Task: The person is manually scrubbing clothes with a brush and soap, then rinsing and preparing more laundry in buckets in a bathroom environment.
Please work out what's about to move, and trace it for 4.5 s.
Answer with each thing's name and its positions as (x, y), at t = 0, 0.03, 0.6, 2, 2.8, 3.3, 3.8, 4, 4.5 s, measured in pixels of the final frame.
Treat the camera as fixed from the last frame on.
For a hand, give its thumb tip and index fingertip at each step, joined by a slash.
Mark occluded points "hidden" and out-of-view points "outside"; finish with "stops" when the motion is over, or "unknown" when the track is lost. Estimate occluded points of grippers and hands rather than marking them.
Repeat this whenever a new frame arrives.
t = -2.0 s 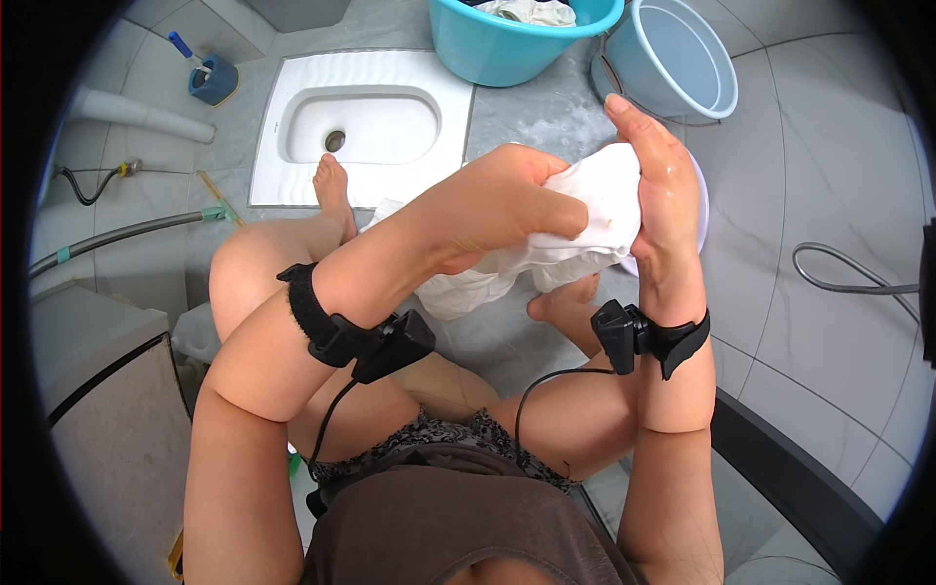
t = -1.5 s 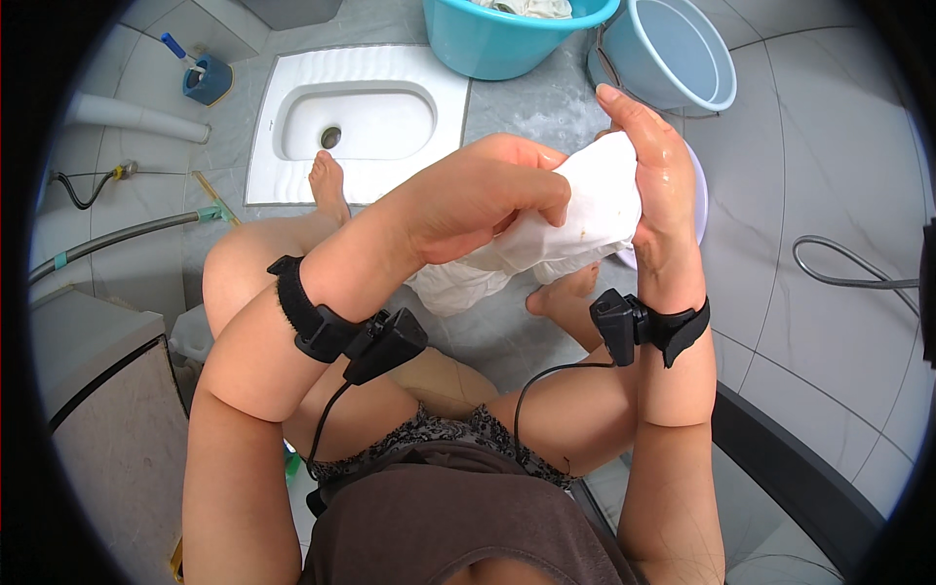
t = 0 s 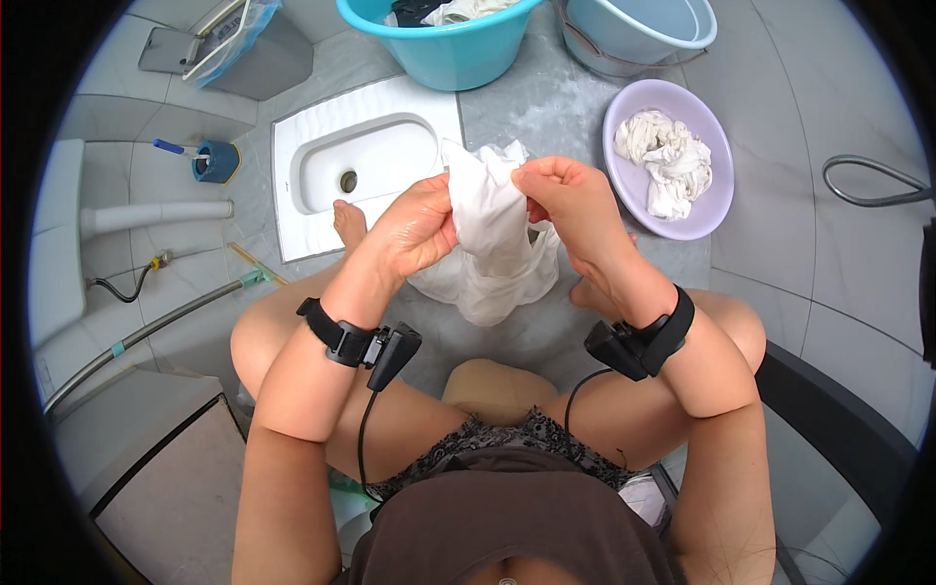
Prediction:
white trousers: (490, 234) (491, 235) (507, 239) (503, 237) (506, 222) (522, 218) (523, 183) (533, 179) (520, 179)
left hand: (476, 179)/(492, 170) (480, 181)/(497, 175) (499, 194)/(506, 199) (502, 198)/(509, 191) (466, 170)/(468, 172) (512, 138)/(529, 159) (423, 102)/(442, 125) (419, 111)/(422, 146) (404, 109)/(394, 97)
right hand: (518, 176)/(519, 182) (519, 177)/(521, 183) (544, 196)/(540, 201) (529, 192)/(528, 199) (565, 182)/(564, 189) (581, 165)/(576, 168) (679, 140)/(669, 144) (717, 147)/(705, 145) (687, 138)/(681, 138)

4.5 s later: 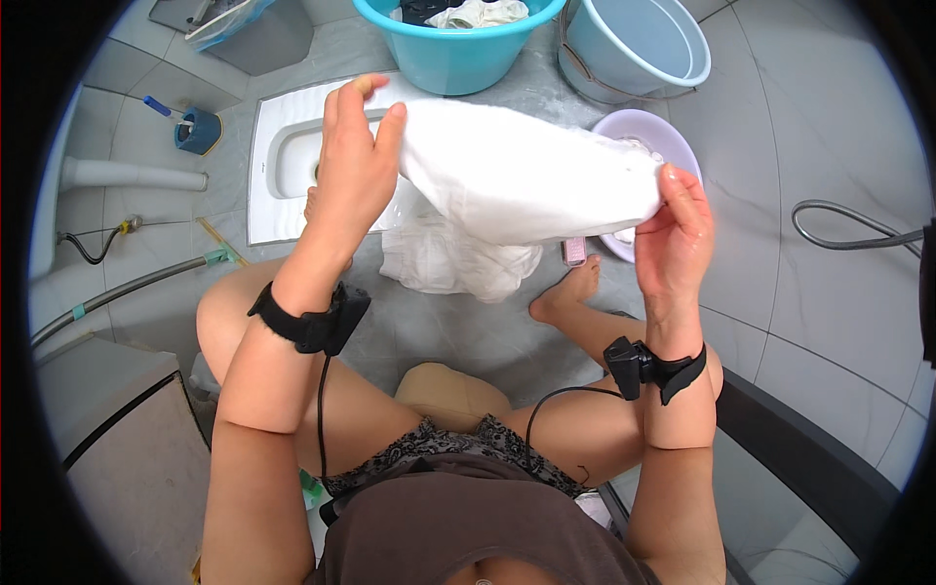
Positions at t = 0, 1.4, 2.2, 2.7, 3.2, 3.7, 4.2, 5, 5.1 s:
white trousers: (512, 187) (468, 243) (467, 244) (470, 252) (511, 228) (500, 228) (508, 224) (508, 237) (510, 238)
left hand: (413, 102)/(403, 89) (535, 131)/(544, 181) (535, 121)/(533, 165) (523, 128)/(536, 157) (542, 161)/(523, 170) (473, 148)/(480, 146) (506, 172)/(493, 158) (530, 189)/(529, 175) (526, 190)/(525, 178)
right hand: (673, 171)/(667, 170) (557, 122)/(559, 158) (549, 121)/(549, 157) (539, 124)/(541, 162) (630, 109)/(617, 148) (528, 147)/(529, 153) (552, 157)/(546, 162) (554, 186)/(553, 185) (553, 189)/(556, 187)

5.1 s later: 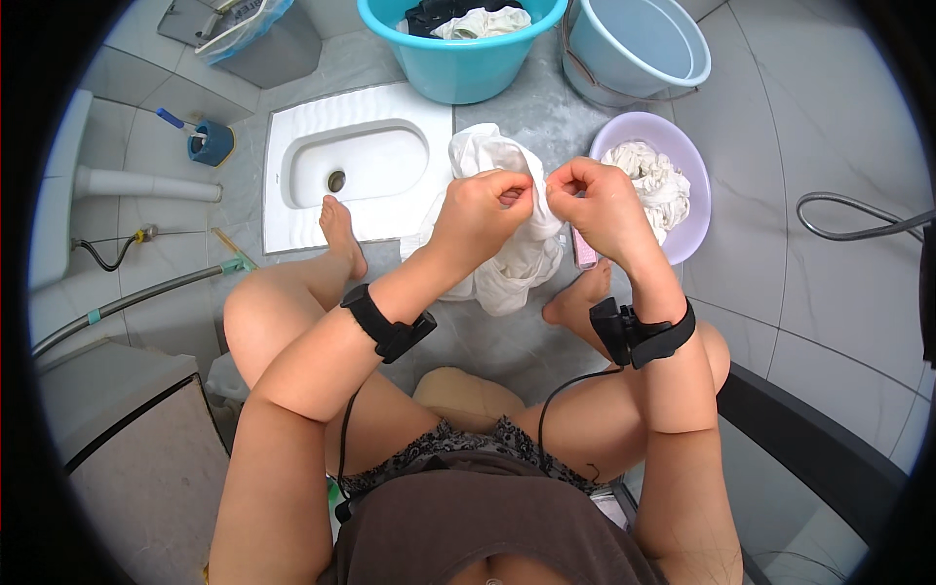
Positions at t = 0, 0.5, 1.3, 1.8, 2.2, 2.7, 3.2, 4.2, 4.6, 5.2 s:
white trousers: (515, 241) (513, 221) (510, 229) (523, 231) (484, 259) (498, 246) (503, 215) (546, 144) (559, 173) (522, 186)
left hand: (528, 195)/(527, 183) (506, 182)/(510, 187) (492, 149)/(499, 176) (529, 149)/(527, 192) (516, 154)/(534, 185) (522, 151)/(541, 166) (481, 113)/(517, 128) (420, 216)/(441, 237) (375, 215)/(386, 194) (425, 279)/(418, 273)
right hand: (554, 192)/(557, 190) (582, 162)/(577, 164) (529, 180)/(527, 196) (545, 171)/(550, 190) (520, 150)/(527, 183) (531, 145)/(534, 180) (545, 138)/(534, 149) (747, 99)/(687, 42) (781, 120)/(752, 90) (632, 140)/(636, 143)

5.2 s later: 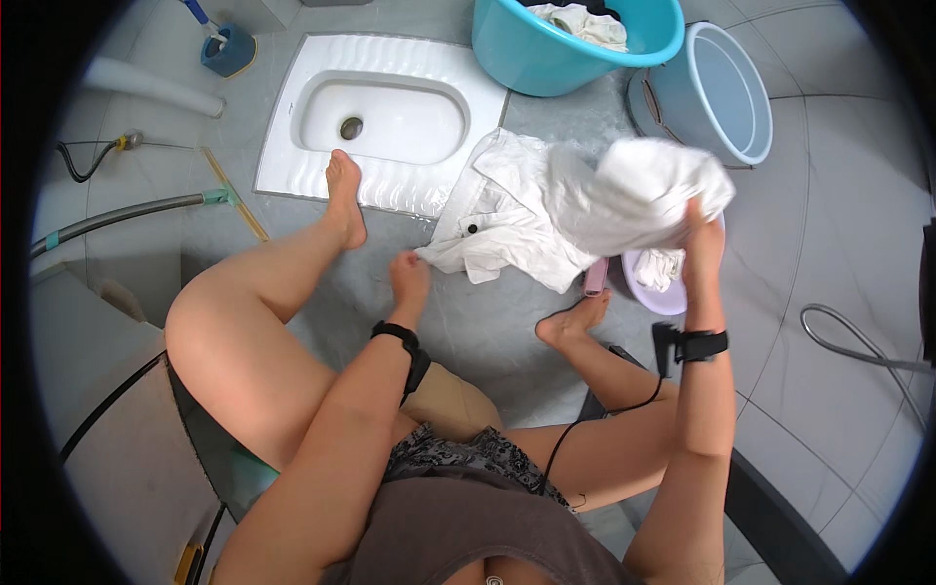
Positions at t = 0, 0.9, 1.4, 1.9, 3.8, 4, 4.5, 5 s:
white trousers: (570, 205) (542, 218) (548, 199) (576, 220) (796, 284) (778, 232) (752, 282) (678, 270)
left hand: (432, 264)/(425, 254) (437, 274)/(411, 273) (606, 240)/(615, 227) (691, 331)/(687, 272) (494, 137)/(510, 136) (540, 176)/(518, 99) (670, 370)/(695, 314) (663, 310)/(677, 276)
right hand: (695, 204)/(693, 205) (674, 193)/(671, 195) (628, 215)/(612, 222) (674, 284)/(657, 277) unknown

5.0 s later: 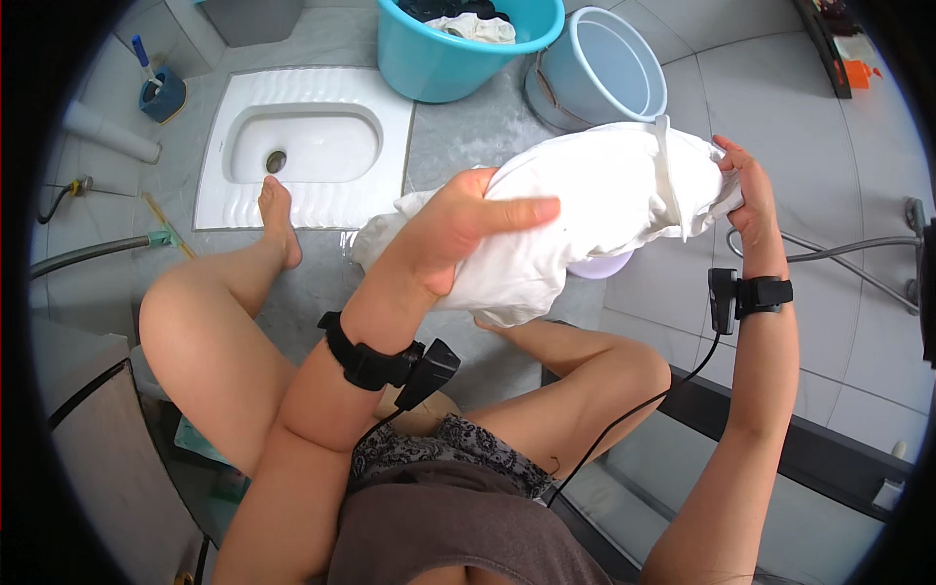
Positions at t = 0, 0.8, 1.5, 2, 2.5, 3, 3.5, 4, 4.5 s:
white trousers: (578, 205) (568, 219) (629, 193) (696, 92) (778, 152) (684, 184) (579, 194) stops
purple plastic basin: (600, 265) (600, 265) (600, 265) (600, 265) (600, 265) (600, 265) (600, 265) (614, 181) (615, 182)
left hand: (548, 206)/(565, 193) (559, 171)/(582, 183) (593, 321)/(582, 255) (547, 218)/(522, 157) outside (725, 174)/(733, 161) (517, 186)/(498, 171) (533, 204)/(519, 201) (530, 201)/(520, 201)
right hand: (724, 159)/(712, 137) (710, 171)/(697, 150) unknown

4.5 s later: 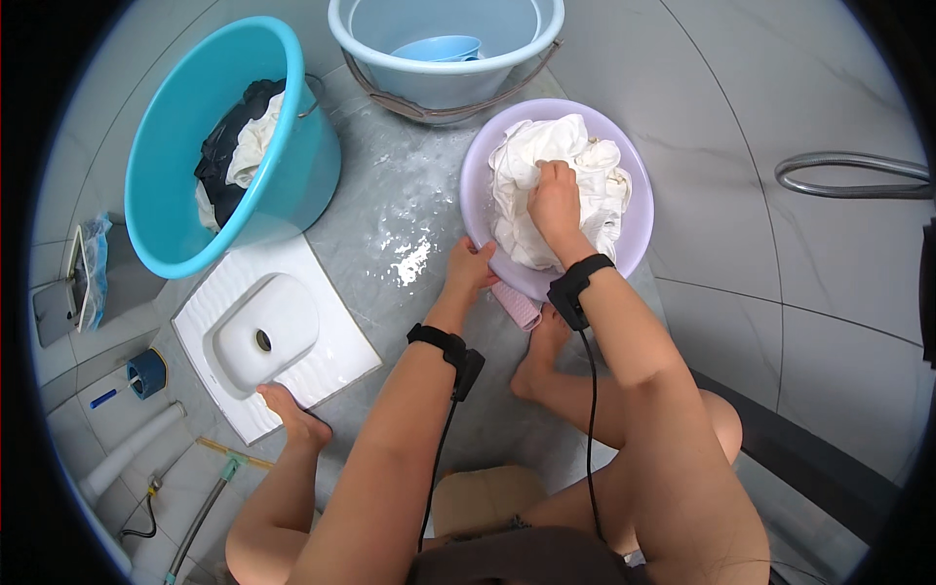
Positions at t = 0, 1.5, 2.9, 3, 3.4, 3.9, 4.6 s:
white trousers: (548, 190) (545, 202) (562, 217) (560, 217) (503, 259) (283, 466) (142, 175)
purple plastic basin: (557, 200) (552, 200) (569, 216) (567, 216) (514, 249) (265, 494) (104, 220)
left hand: (493, 242)/(486, 243) (492, 249)/(476, 243) (503, 238)/(483, 226) (494, 236)/(479, 223) (449, 323)/(433, 312) (256, 482)/(236, 473) (100, 248)/(101, 246)
right hand: (537, 185)/(539, 172) (534, 188)/(543, 164) (651, 207)/(644, 214) (651, 200)/(643, 207) (634, 176)/(627, 184) (441, 308)/(436, 309) (292, 8)/(305, 7)

